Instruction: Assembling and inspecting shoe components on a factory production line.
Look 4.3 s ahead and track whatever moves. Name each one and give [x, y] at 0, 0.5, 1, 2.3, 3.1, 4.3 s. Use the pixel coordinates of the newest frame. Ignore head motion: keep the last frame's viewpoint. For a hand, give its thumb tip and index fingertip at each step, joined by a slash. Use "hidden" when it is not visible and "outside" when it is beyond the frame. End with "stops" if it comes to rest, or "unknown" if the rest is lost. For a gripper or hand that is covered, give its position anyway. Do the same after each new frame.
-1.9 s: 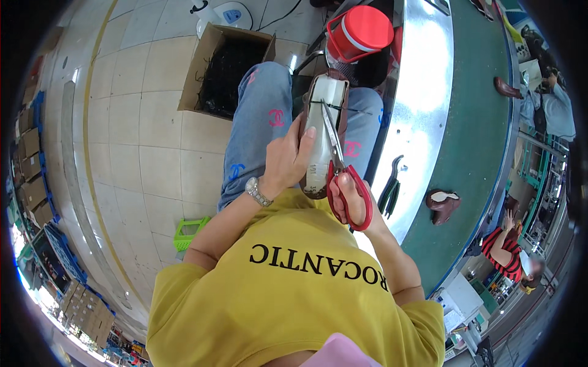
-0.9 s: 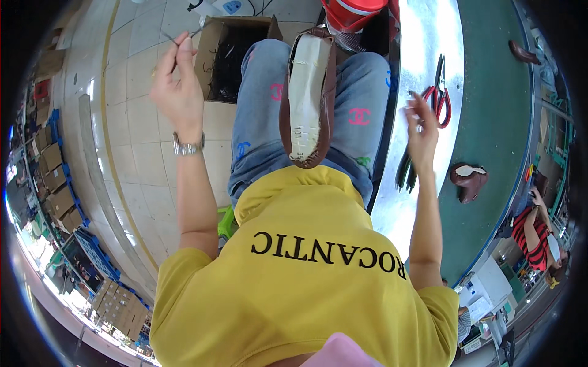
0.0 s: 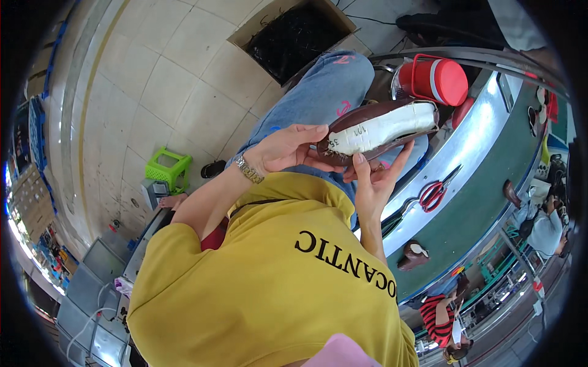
brown leather boot with white insole: [379, 129] [377, 129] [375, 128] [382, 146] [431, 151] [428, 147]
dark-handled lasting pliers: [395, 217] [395, 217] [393, 218] [417, 197] [443, 190] [466, 182]
left hand: [320, 121]/[339, 135] [330, 133]/[337, 133] [322, 117]/[337, 130] [332, 192]/[334, 173] [432, 150]/[440, 134] [410, 157]/[436, 146]
right hand: [357, 157]/[409, 143] [355, 155]/[405, 139] [390, 213]/[412, 213] [402, 204]/[423, 179] [433, 189]/[440, 168] [447, 185]/[466, 171]

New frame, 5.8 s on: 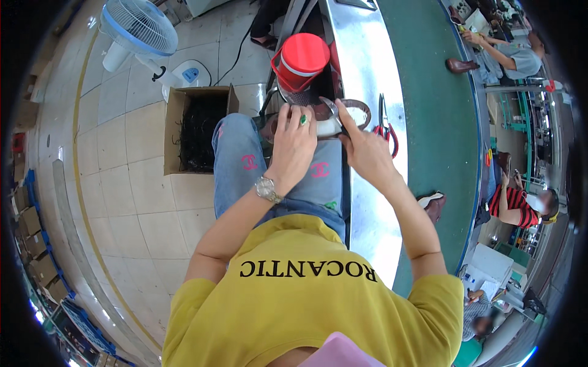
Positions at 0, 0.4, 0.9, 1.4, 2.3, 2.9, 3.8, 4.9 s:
brown leather boot with white insole: [320, 121] [316, 123] [316, 125] [311, 125] [278, 163] [286, 165] [283, 170] [290, 160]
dark-handled lasting pliers: [337, 117] [325, 109] [309, 116] [320, 112] [304, 163] [300, 174] [275, 123] [290, 134]
left hand: [309, 133]/[308, 108] [306, 145]/[308, 120] [300, 148]/[280, 104] [305, 145]/[294, 100] [263, 160]/[263, 162] [269, 148]/[284, 143] [282, 145]/[277, 126] [281, 155]/[278, 137]
right hand: [345, 139]/[341, 101] [337, 139]/[325, 98] [320, 146]/[317, 105] [330, 133]/[324, 89] [317, 184]/[302, 150] [316, 186]/[291, 160] [301, 139]/[274, 112] [310, 150]/[284, 122]

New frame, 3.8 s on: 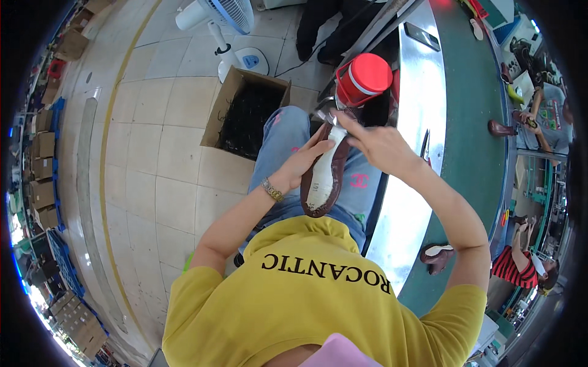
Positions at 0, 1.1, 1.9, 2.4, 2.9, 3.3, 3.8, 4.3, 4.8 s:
brown leather boot with white insole: [326, 167] [333, 160] [339, 142] [327, 149] [327, 144] [333, 131] [329, 137] [329, 140] [334, 141]
dark-handled lasting pliers: [334, 120] [335, 142] [324, 138] [314, 150] [316, 137] hidden hidden hidden hidden
left hand: [333, 143]/[329, 127] [328, 152]/[327, 137] [333, 157]/[315, 125] [331, 176]/[335, 172] [329, 175]/[329, 165] [310, 131]/[305, 137] [311, 136]/[302, 139] [314, 135]/[304, 156] [323, 146]/[311, 160]
right hand: [353, 142]/[337, 110] [356, 154]/[340, 123] [345, 153]/[334, 123] [351, 158]/[335, 131] [344, 156]/[334, 126] [349, 151]/[342, 122] [343, 152]/[338, 125] [345, 153]/[341, 127] [344, 155]/[342, 131]

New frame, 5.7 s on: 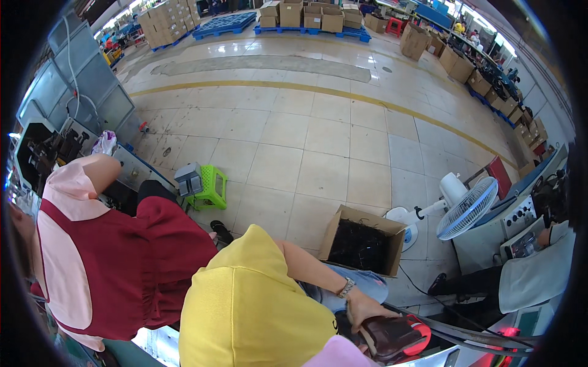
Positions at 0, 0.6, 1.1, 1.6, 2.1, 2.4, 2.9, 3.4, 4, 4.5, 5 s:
brown leather boot with white insole: [390, 337] [391, 304] [395, 292] [393, 294] [397, 301] [397, 303] [392, 317] [398, 315] [385, 309] [384, 312] [390, 314]
left hand: [349, 333]/[399, 316] [363, 308]/[392, 296] [360, 302]/[394, 279] [361, 298]/[392, 281] [378, 318]/[417, 289] [385, 313]/[399, 299] [382, 320]/[389, 308] [383, 327]/[403, 306] [369, 322]/[381, 307] [365, 327]/[379, 310] [376, 326]/[389, 304]
right hand: [360, 340]/[374, 341] [377, 311]/[405, 309] [372, 302]/[408, 304] [374, 308]/[404, 306] [393, 313]/[415, 301] [394, 310]/[410, 302] [387, 315]/[395, 309] [408, 305]/[410, 305] [413, 303]/[415, 290] [413, 307]/[421, 297] [424, 299]/[430, 289]

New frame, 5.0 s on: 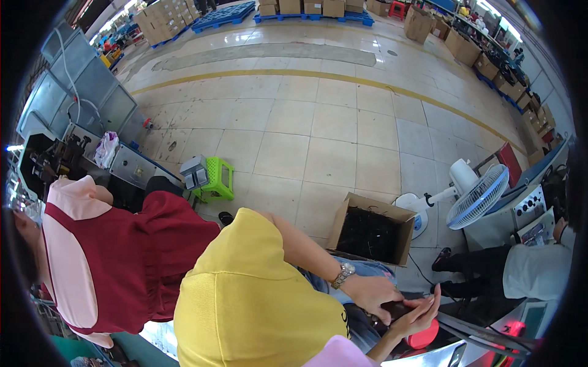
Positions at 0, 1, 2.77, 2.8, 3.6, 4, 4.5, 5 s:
brown leather boot with white insole: [397, 312] [404, 301] outside outside outside outside outside hidden
red jug with white stripe: [423, 332] [423, 332] [423, 332] [423, 332] [423, 332] [423, 332] [410, 328] [418, 331]
left hand: [381, 324]/[396, 301] [371, 315]/[403, 290] [350, 314]/[365, 308] [349, 314]/[364, 308] [341, 302]/[353, 295] [353, 282]/[364, 276] [353, 267]/[360, 258] [450, 322]/[463, 333]
right hand: [432, 298]/[439, 287] [417, 315]/[424, 300] outside outside outside [410, 330]/[429, 327] [383, 328]/[390, 322] [406, 326]/[423, 330]

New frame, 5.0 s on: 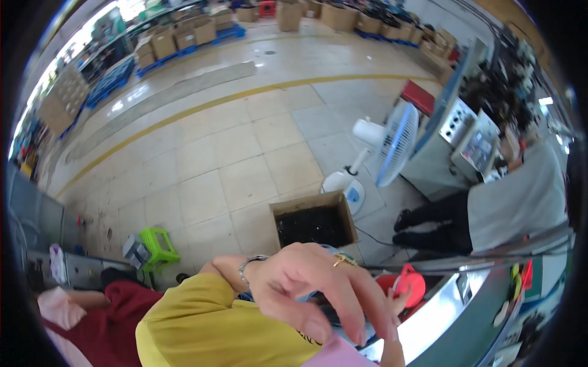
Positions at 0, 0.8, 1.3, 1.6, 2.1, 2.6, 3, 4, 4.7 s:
red jug with white stripe: [404, 288] [397, 283] [412, 284] [380, 293] [341, 272] [307, 300] [313, 293] [315, 291] [323, 288]
left hand: [318, 336]/[359, 337] [250, 366]/[260, 360] [347, 289]/[354, 294] [333, 274]/[363, 290] [281, 244]/[311, 253] [274, 263]/[301, 275] [282, 258]/[309, 268] [295, 252]/[323, 261] [294, 254]/[324, 264]
right hand: [390, 291]/[409, 284] [431, 289]/[432, 281] [478, 317]/[478, 304] [478, 349]/[472, 327] [397, 283]/[404, 258] [297, 336]/[321, 284] [286, 326]/[309, 273] [260, 319]/[263, 263] [274, 347]/[249, 311]

